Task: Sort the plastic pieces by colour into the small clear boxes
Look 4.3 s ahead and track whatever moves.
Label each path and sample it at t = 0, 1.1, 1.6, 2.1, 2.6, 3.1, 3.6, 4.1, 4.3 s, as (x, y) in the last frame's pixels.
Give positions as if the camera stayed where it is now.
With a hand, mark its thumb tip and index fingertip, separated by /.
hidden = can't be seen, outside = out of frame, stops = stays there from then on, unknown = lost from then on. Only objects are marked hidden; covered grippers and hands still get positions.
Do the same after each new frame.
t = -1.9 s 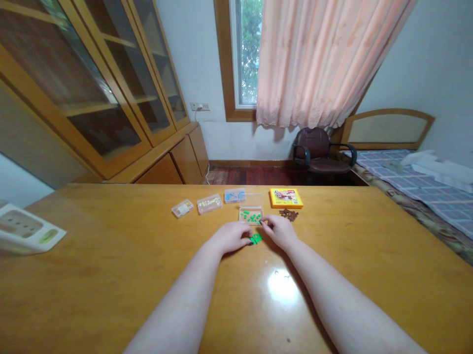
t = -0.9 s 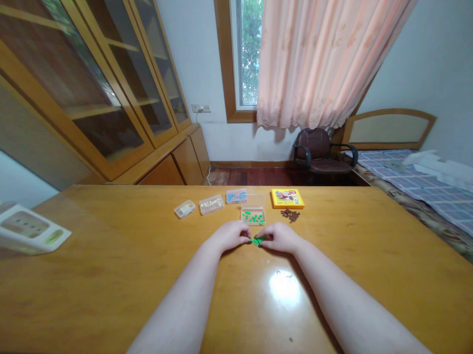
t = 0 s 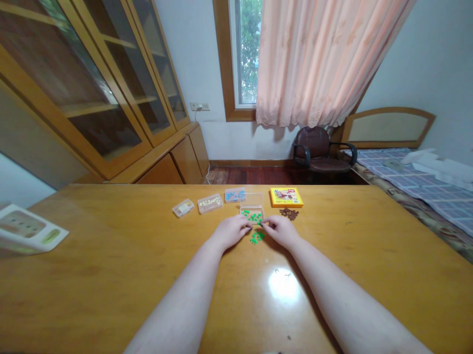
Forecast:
right hand: (263, 225)/(261, 225) (266, 223)/(263, 220) (265, 235)/(261, 235) (266, 234)/(262, 235) (267, 232)/(264, 233) (266, 232)/(264, 234) (266, 221)/(264, 220) (266, 221)/(262, 222) (266, 229)/(264, 230)

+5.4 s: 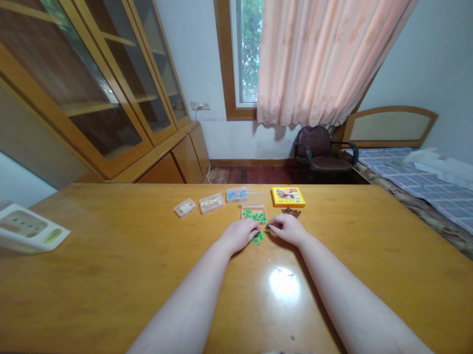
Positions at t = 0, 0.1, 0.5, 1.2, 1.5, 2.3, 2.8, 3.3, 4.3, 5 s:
left hand: (257, 232)/(258, 232) (256, 229)/(257, 229) (256, 235)/(257, 232) (254, 227)/(256, 226) (254, 229)/(256, 229) (252, 229)/(252, 230) (252, 241)/(253, 236) (253, 240)/(253, 241) (255, 237)/(258, 236) (253, 244)/(254, 241)
right hand: (270, 227)/(268, 228) (271, 230)/(269, 229) (271, 230)/(270, 233) (265, 230)/(258, 227) (265, 230)/(260, 229) (262, 238)/(259, 240) (267, 220)/(266, 220) (266, 218)/(265, 219) (271, 242)/(263, 242) (270, 241)/(265, 241)

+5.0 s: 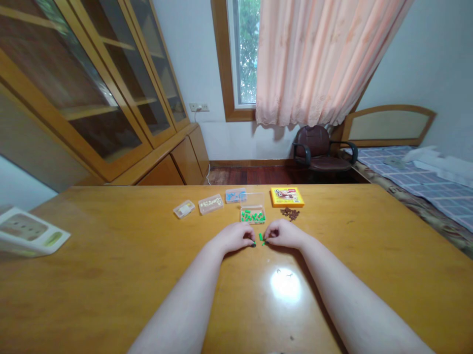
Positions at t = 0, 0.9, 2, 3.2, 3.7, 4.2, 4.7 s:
left hand: (253, 244)/(254, 242) (258, 238)/(263, 235) (254, 235)/(257, 230) (248, 222)/(240, 200) (250, 227)/(236, 197) (253, 230)/(257, 218) (255, 232)/(253, 209)
right hand: (269, 241)/(265, 241) (268, 221)/(267, 222) (264, 243)/(259, 241) (267, 218)/(267, 204) (260, 226)/(271, 199) (262, 226)/(257, 222) (257, 224)/(260, 209)

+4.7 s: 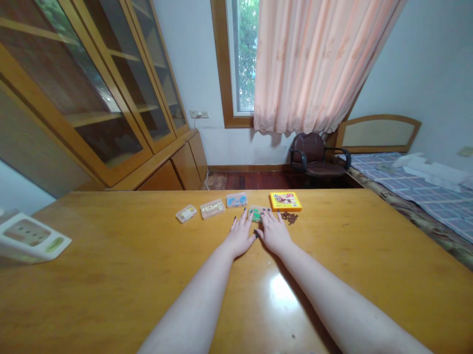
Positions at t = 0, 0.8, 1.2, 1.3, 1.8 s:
clear box with green pieces: (256, 214) (257, 202) stops
yellow cardboard box: (285, 202) (287, 204) (291, 216) (290, 220) (282, 225)
right hand: (257, 228)/(260, 213) (291, 207)/(284, 202) (290, 224)/(285, 214) (292, 227)/(286, 217) (291, 231)/(285, 221)

